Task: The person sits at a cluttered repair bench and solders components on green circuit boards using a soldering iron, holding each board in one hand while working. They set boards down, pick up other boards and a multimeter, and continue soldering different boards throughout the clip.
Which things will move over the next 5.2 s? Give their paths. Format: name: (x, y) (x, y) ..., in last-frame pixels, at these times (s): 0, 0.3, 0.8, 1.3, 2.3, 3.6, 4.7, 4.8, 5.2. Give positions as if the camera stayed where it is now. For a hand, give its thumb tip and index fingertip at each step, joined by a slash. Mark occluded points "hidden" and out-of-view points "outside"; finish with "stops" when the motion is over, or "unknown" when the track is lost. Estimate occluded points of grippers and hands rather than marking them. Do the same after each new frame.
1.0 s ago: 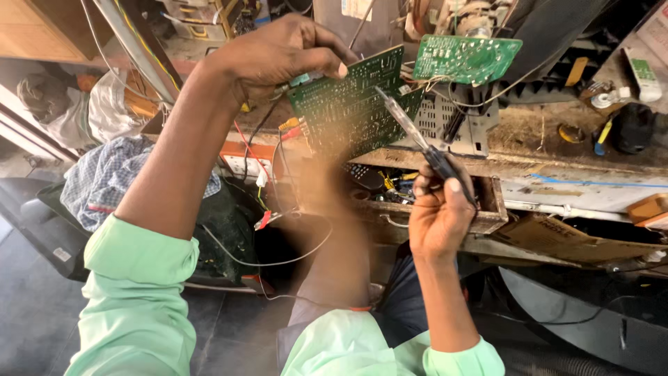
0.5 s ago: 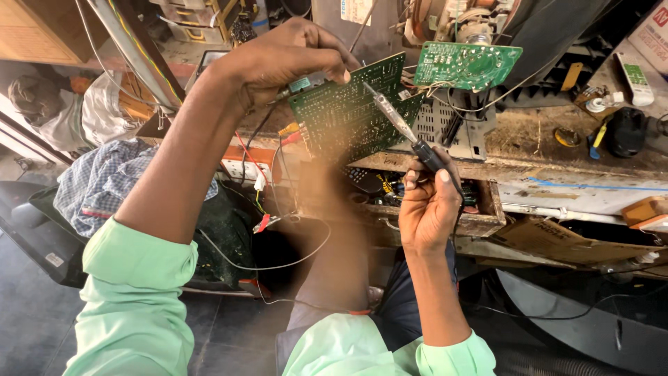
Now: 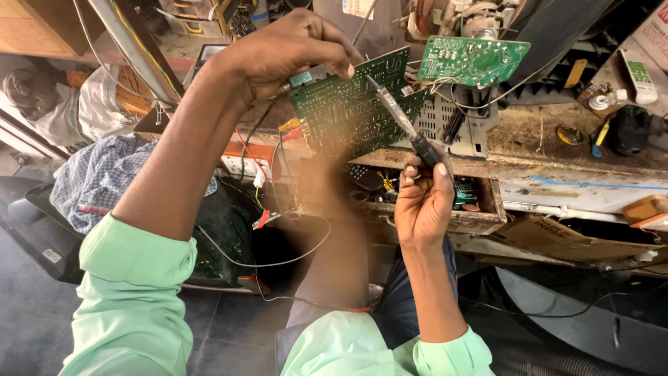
left hand: (345, 72)/(359, 66) (361, 59)/(358, 73) (355, 67)/(360, 72) (356, 68)/(357, 74) (358, 66)/(361, 70) stops

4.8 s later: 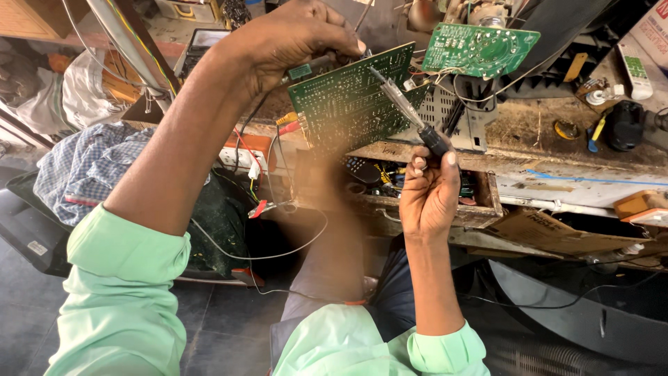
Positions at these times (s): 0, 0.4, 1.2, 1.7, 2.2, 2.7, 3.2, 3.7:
black-handled soldering iron: (424, 129) (422, 131) (421, 135) (489, 178) (445, 136) (443, 132) stops
large dark green circuit board: (356, 100) (357, 100) (356, 104) (354, 114) (354, 102) stops
left hand: (361, 50)/(353, 59) (361, 51)/(355, 59) (350, 50)/(345, 56) (337, 49)/(324, 56) (342, 38)/(337, 34) (344, 41)/(336, 39) (344, 40)/(338, 42) (340, 45)/(332, 46)
right hand: (452, 155)/(441, 139) (452, 155)/(440, 138) (455, 158)/(439, 147) (530, 208)/(508, 189) (480, 165)/(474, 143) (479, 160)/(474, 135) (486, 152)/(472, 133) (485, 152)/(471, 133)

